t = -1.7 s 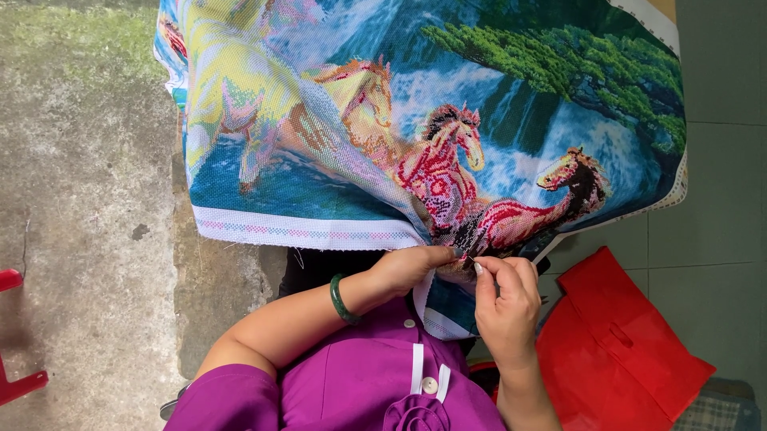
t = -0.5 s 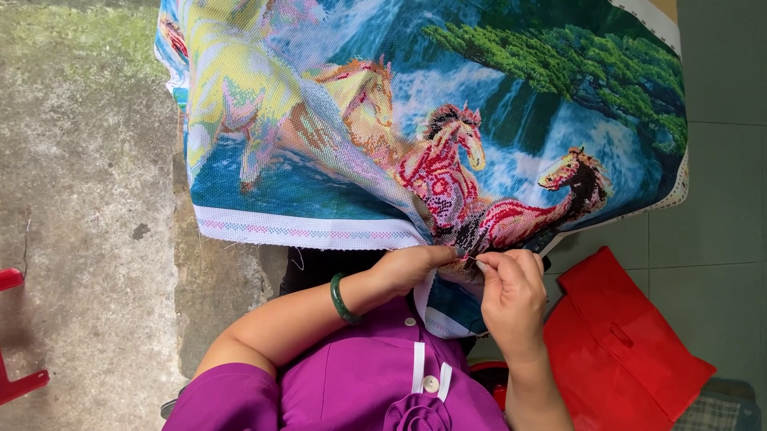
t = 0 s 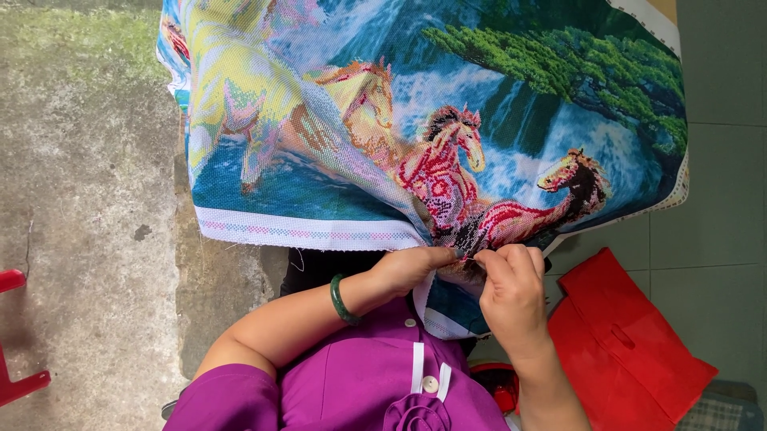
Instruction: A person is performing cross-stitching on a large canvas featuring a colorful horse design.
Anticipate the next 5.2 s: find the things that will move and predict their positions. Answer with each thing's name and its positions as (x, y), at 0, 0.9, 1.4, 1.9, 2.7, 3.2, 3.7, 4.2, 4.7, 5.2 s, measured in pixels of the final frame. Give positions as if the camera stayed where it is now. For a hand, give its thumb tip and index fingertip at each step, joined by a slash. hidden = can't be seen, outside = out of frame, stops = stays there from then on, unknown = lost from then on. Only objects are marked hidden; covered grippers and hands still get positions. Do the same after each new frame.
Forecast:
sewing needle with dark thread: (470, 259) (469, 264) (469, 263) (467, 262) (448, 266) (456, 266) (465, 266) (473, 266) stops
left hand: (488, 252)/(461, 243) (475, 255)/(462, 249) (486, 256)/(464, 244) (489, 257)/(464, 245) (479, 251)/(462, 243) (488, 243)/(452, 237) (483, 247)/(469, 234) (461, 259)/(478, 274) (461, 260)/(478, 276) (460, 258)/(474, 267)
right hand: (490, 258)/(478, 259) (479, 263)/(478, 264) (475, 261)/(474, 262) (470, 260)/(471, 263) (459, 257)/(452, 265) unknown

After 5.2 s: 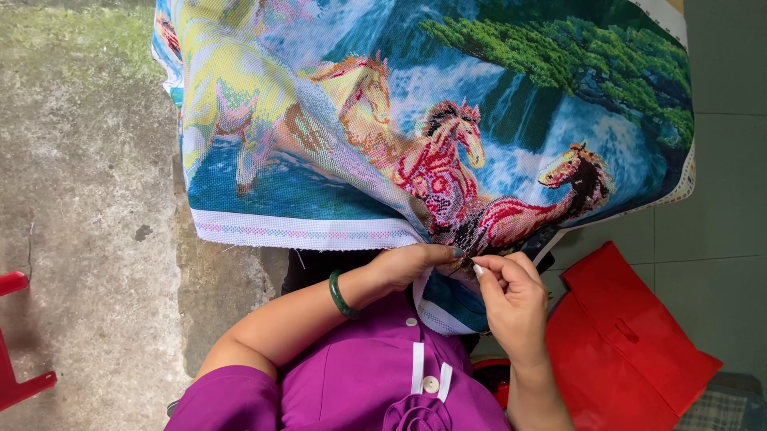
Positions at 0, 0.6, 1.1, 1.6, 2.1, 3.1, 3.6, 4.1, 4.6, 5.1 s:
sewing needle with dark thread: (469, 259) (468, 258) (468, 256) (468, 261) (468, 260) (444, 259) (452, 260) (459, 261) stops
left hand: (459, 255)/(474, 263) (459, 254)/(472, 263) (461, 254)/(476, 263) (482, 249)/(470, 241) (479, 250)/(472, 239) (475, 251)/(457, 244) (472, 236)/(454, 227) (464, 251)/(469, 252) (456, 259)/(471, 269) (455, 260)/(470, 269)
right hand: (483, 270)/(476, 258) (482, 269)/(476, 257) (480, 265)/(475, 258) (473, 257)/(473, 258) (470, 257)/(471, 260) (451, 250)/(450, 253) unknown

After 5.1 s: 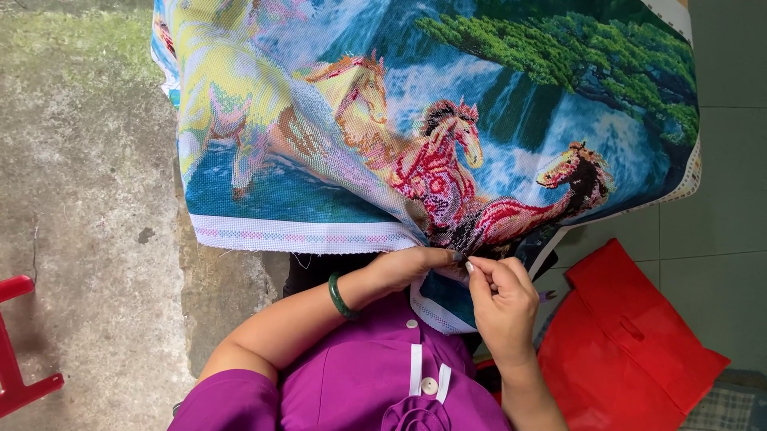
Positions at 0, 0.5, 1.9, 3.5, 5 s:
left hand: (457, 258)/(472, 267) (459, 253)/(472, 260) (470, 250)/(474, 257) (455, 242)/(471, 241) (453, 253)/(469, 257)
right hand: (474, 267)/(471, 258) (476, 263)/(471, 257) (466, 253)/(476, 254) unknown

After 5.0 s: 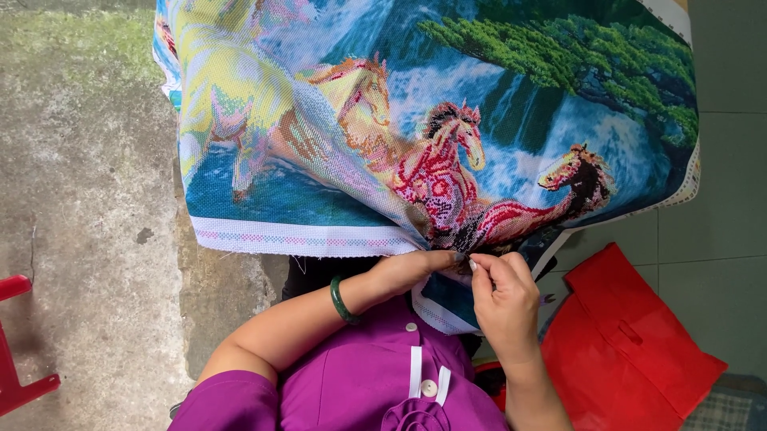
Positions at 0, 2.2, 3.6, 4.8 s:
right hand: (478, 266)/(473, 255) (733, 353)/(721, 344) (475, 275)/(471, 266) (466, 263)/(463, 263)

